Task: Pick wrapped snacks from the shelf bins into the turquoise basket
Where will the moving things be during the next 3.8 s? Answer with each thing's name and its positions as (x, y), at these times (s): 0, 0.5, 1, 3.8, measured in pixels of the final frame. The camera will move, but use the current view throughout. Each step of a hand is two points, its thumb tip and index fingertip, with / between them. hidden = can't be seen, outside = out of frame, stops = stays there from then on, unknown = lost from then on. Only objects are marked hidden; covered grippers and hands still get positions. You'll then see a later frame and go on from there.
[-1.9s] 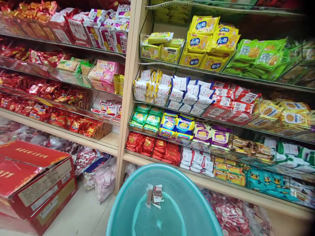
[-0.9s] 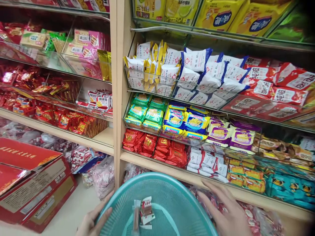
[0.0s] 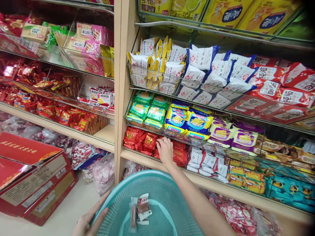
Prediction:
turquoise plastic basket: (148, 210) (148, 209) (152, 224) outside
red snack packet with gold print: hidden hidden (168, 146) (175, 208)
left hand: (109, 208)/(112, 190) (108, 209)/(110, 192) (109, 211)/(111, 192) (120, 205)/(114, 191)
right hand: (158, 142)/(156, 141) (158, 141)/(157, 142) (166, 144)/(164, 145) outside/(235, 222)

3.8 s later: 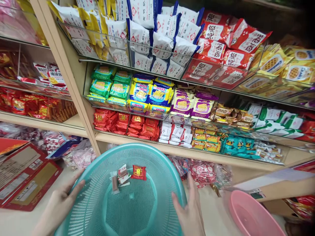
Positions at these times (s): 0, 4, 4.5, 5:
white snack packet with red ends: hidden hidden (192, 138) (177, 150)
right hand: (173, 190)/(184, 173) (197, 135)/(195, 135) (201, 139)/(201, 140) (188, 153)/(188, 157)

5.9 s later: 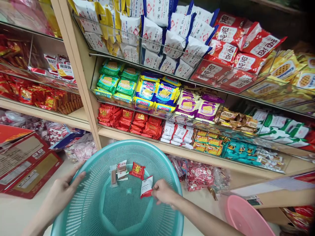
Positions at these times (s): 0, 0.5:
right hand: (153, 195)/(153, 196) (149, 202)/(145, 200)

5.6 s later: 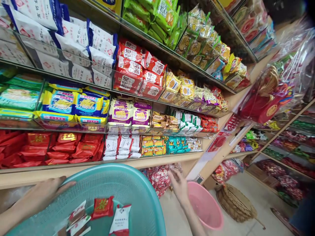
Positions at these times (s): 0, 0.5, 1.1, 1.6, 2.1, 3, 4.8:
turquoise plastic basket: (96, 210) (91, 212) (85, 215) (82, 226) outside outside hidden
orange-yellow snack packet: hidden (167, 140) (164, 141) (164, 144) (124, 212) outside hidden
right hand: (170, 173)/(169, 169) (164, 143)/(164, 144) (165, 141)/(164, 142) (170, 142)/(169, 143) (134, 198)/(132, 204) outside (177, 142)/(177, 144)

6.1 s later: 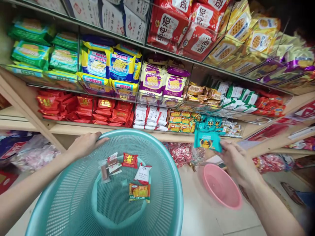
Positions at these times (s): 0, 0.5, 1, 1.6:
turquoise plastic basket: (113, 190) (112, 200) stops
teal snack packet: (207, 141) (125, 221) (123, 208) (126, 220)
right hand: (219, 142)/(220, 144) (133, 209)/(134, 210) (129, 203)/(131, 203) (139, 213)/(138, 215)

